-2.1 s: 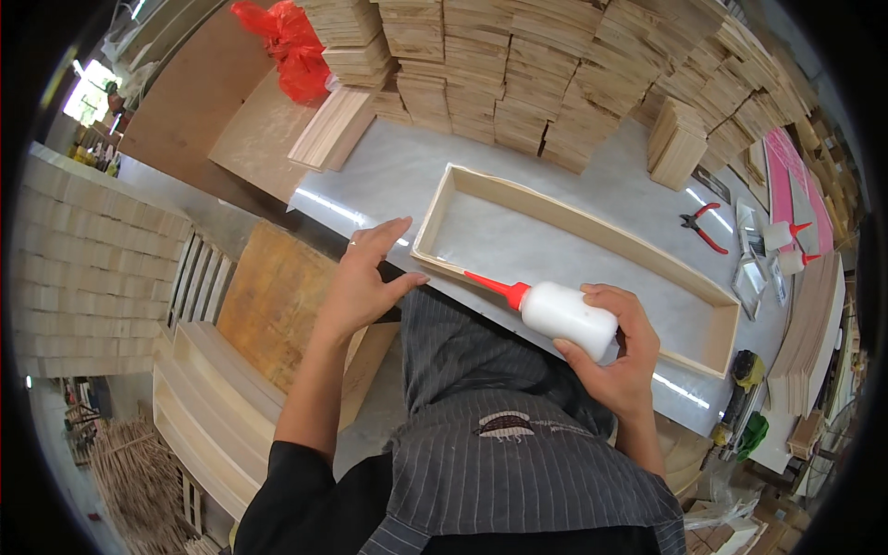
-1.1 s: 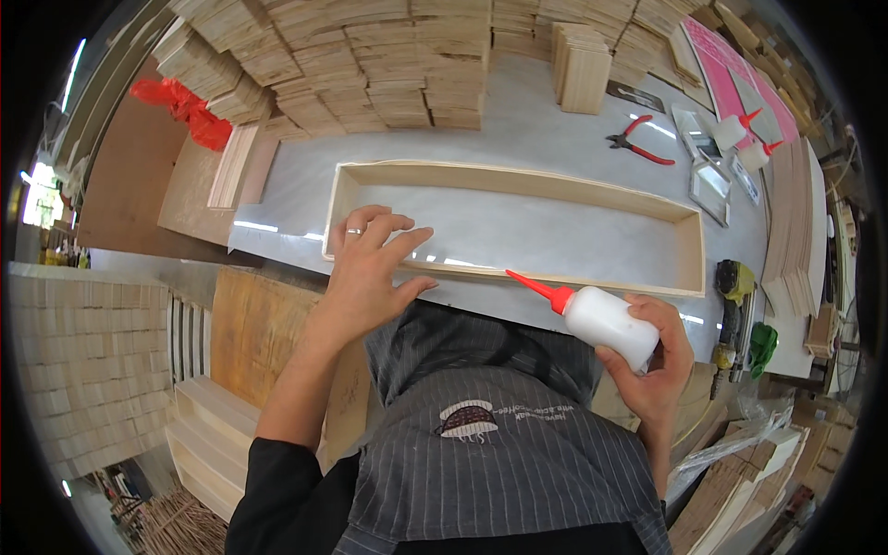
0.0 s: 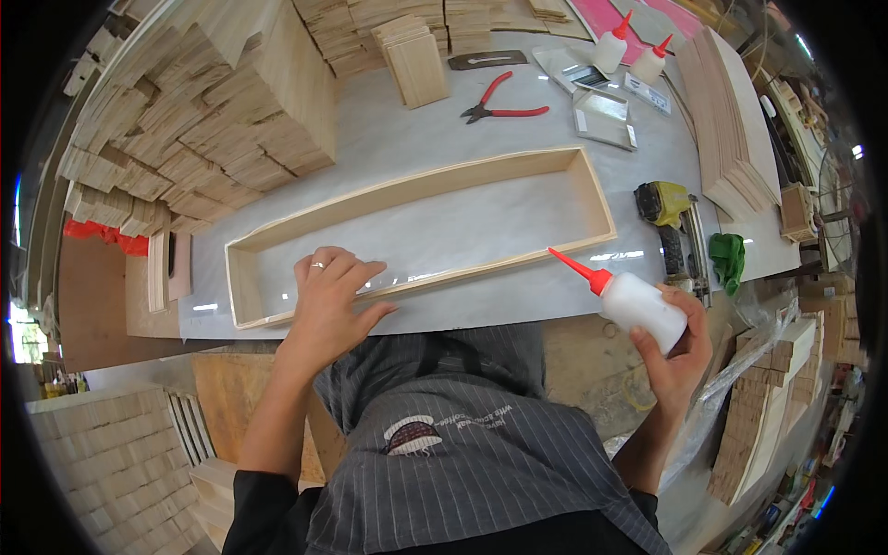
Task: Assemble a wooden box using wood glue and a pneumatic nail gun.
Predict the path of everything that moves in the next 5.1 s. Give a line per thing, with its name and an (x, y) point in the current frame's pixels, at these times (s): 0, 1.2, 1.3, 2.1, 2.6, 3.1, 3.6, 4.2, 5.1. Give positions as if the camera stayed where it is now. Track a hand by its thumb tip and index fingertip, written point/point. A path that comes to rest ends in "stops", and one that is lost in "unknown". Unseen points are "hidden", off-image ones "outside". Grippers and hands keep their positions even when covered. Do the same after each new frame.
white glue bottle with red nozzle: (640, 308) (660, 201) (662, 202) (679, 265) (688, 302) (633, 155) (610, 142) (587, 142) (587, 142)
long wooden box frame: (423, 229) (428, 226) (429, 225) (428, 227) (427, 229) (381, 232) (389, 233) (389, 233) (482, 223)
thin plywood panel: hidden hidden hidden hidden hidden hidden hidden (734, 109) (231, 276)
left hand: (387, 313)/(380, 268) (381, 302)/(377, 294) (381, 301)/(377, 293) (379, 299)/(375, 290) (379, 302)/(375, 295) (346, 300)/(342, 285) (131, 69)/(111, 100) (194, 222)/(167, 230) (432, 333)/(474, 174)
right hand: (634, 332)/(667, 297) (651, 220)/(675, 198) (652, 222)/(676, 200) (664, 285)/(692, 261) (673, 321)/(702, 296) (643, 160)/(626, 143) (593, 167)/(617, 135) (732, 150)/(760, 142) (500, 326)/(494, 263)

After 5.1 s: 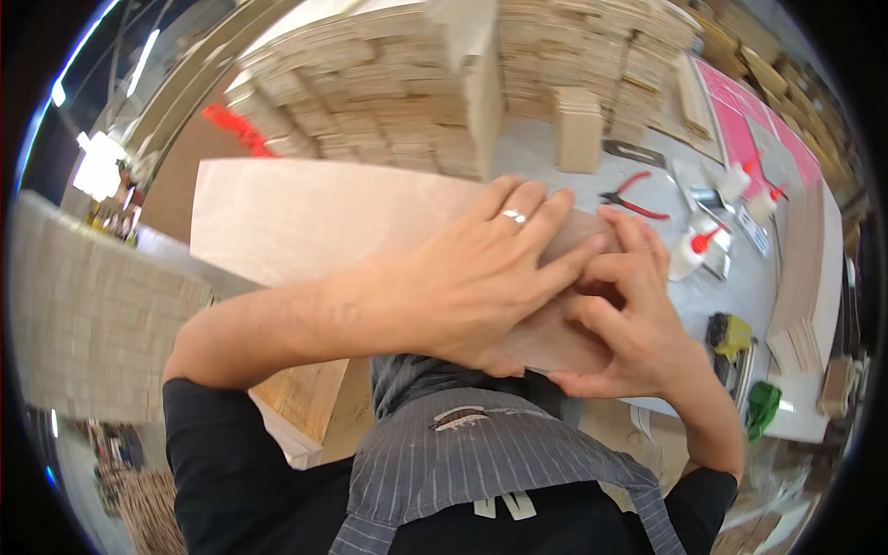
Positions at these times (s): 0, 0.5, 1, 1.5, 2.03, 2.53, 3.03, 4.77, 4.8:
long wooden box frame: (573, 288) (607, 299) (494, 324) (527, 339) (581, 285) (580, 278) (586, 279) hidden hidden
thin plywood panel: (382, 236) (498, 245) (540, 262) (559, 270) (569, 265) (570, 262) (562, 265) (492, 263) (491, 263)
yellow pneumatic nail gun: (728, 347) (728, 347) (728, 347) (728, 347) (728, 347) (728, 347) (728, 347) (706, 284) (705, 283)
left hand: (514, 351)/(597, 247) (535, 321)/(586, 241) (557, 329)/(604, 255) (550, 332)/(599, 255) (544, 334)/(601, 258) (543, 332)/(599, 255) (546, 332)/(601, 258) (577, 332)/(612, 265) (577, 332)/(612, 265)
right hand: (566, 367)/(584, 316) (621, 346)/(650, 312) (609, 342)/(642, 311) (603, 343)/(636, 310) (600, 343)/(630, 310) (599, 341)/(630, 308) (599, 343)/(629, 313) (693, 310)/(714, 294) (691, 309)/(712, 295)

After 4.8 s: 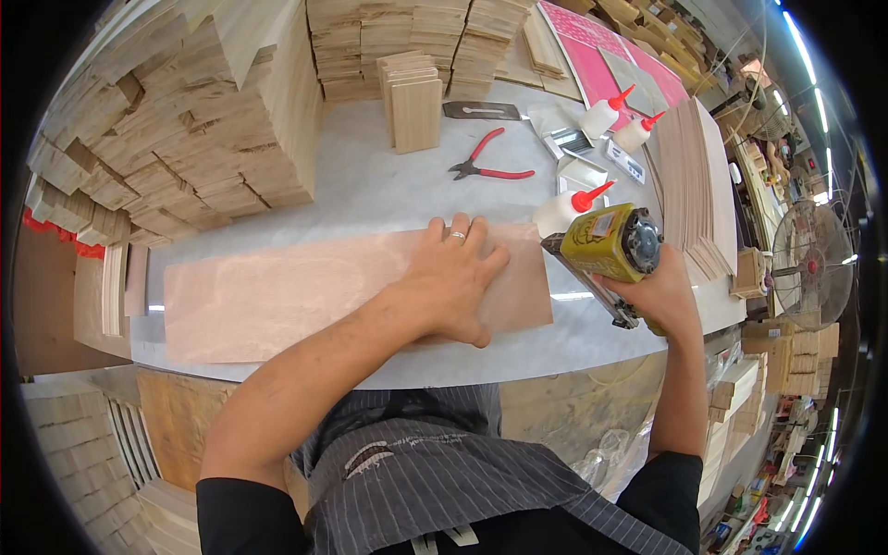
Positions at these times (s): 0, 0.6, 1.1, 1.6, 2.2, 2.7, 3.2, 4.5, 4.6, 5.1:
long wooden box frame: hidden hidden hidden hidden hidden hidden (369, 342) (289, 351) (299, 343) (310, 337)
thin plywood panel: (354, 289) (352, 291) (353, 291) (353, 292) (345, 288) (343, 288) (325, 290) (275, 305) (281, 299) (294, 286)
yellow pneumatic nail gun: (608, 250) (601, 244) (611, 276) (610, 301) (584, 324) (578, 329) (509, 329) (481, 273) (486, 271) (477, 281)
left hand: (474, 332)/(492, 249) (474, 333)/(492, 251) (474, 333)/(489, 252) (474, 324)/(489, 252) (482, 326)/(494, 253) (482, 327)/(496, 251) (342, 341)/(345, 232) (215, 360)/(143, 318) (210, 350)/(154, 322) (209, 323)/(183, 306)
right hand: (597, 280)/(615, 256) (590, 274)/(606, 246) (607, 311)/(620, 278) (605, 335)/(617, 301) (582, 358)/(593, 326) (579, 359)/(593, 332) (515, 377)/(530, 321) (497, 311)/(511, 265) (501, 303)/(515, 260) (495, 306)/(504, 270)

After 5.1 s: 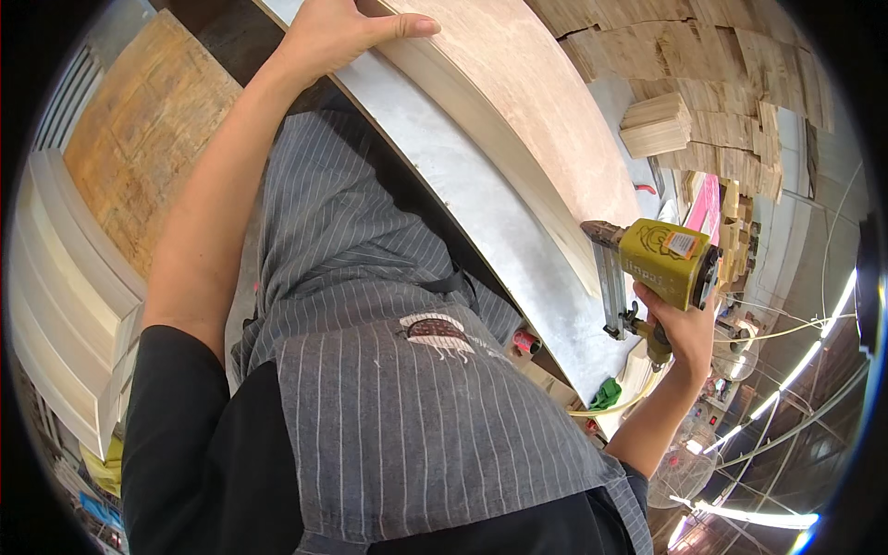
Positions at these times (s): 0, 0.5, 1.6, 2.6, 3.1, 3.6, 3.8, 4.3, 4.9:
long wooden box frame: (506, 160) (507, 155) (501, 145) (470, 127) (467, 127) (468, 130) (470, 126) (467, 150) (463, 152)
thin plywood panel: (541, 118) (542, 113) (535, 91) (524, 97) (509, 100) (511, 102) (519, 102) (494, 102) (488, 103)
yellow pneumatic nail gun: (659, 269) (654, 264) (627, 151) (547, 26) (542, 28) (554, 34) (546, 34) (565, 39) (590, 42)
left hand: (429, 30)/outside (429, 27)/outside (440, 44)/outside (414, 22)/(407, 25) (415, 25)/(388, 40) (419, 25)/(390, 41) (417, 27)/(387, 40) (407, 87)/(389, 84) (409, 91)/(384, 90)
right hand: (636, 287)/(652, 275) (635, 284)/(648, 261) (609, 187)/(622, 150) (540, 65)/(553, 32) (541, 66)/(547, 21) (549, 74)/(554, 35) (548, 74)/(553, 35) (558, 83)/(561, 35) (582, 92)/(587, 47)

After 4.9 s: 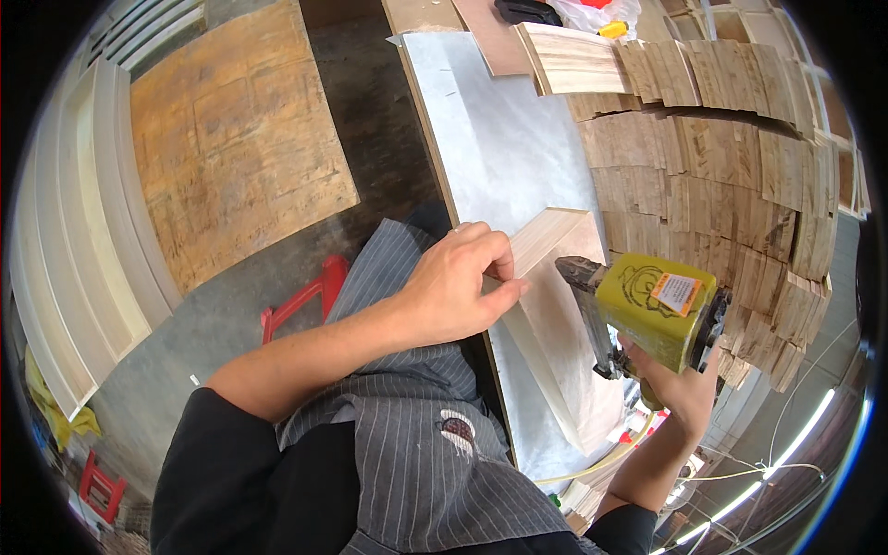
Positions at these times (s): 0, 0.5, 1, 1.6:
yellow pneumatic nail gun: (649, 308) (663, 268) (670, 272) (659, 292)
left hand: (514, 288)/(498, 279) (515, 287)/(501, 276) (516, 285)/(506, 267) (590, 236)/(579, 229)
right hand: (626, 344)/(646, 308) (643, 289)/(655, 260) (650, 291)/(661, 269) (643, 312)/(654, 296)

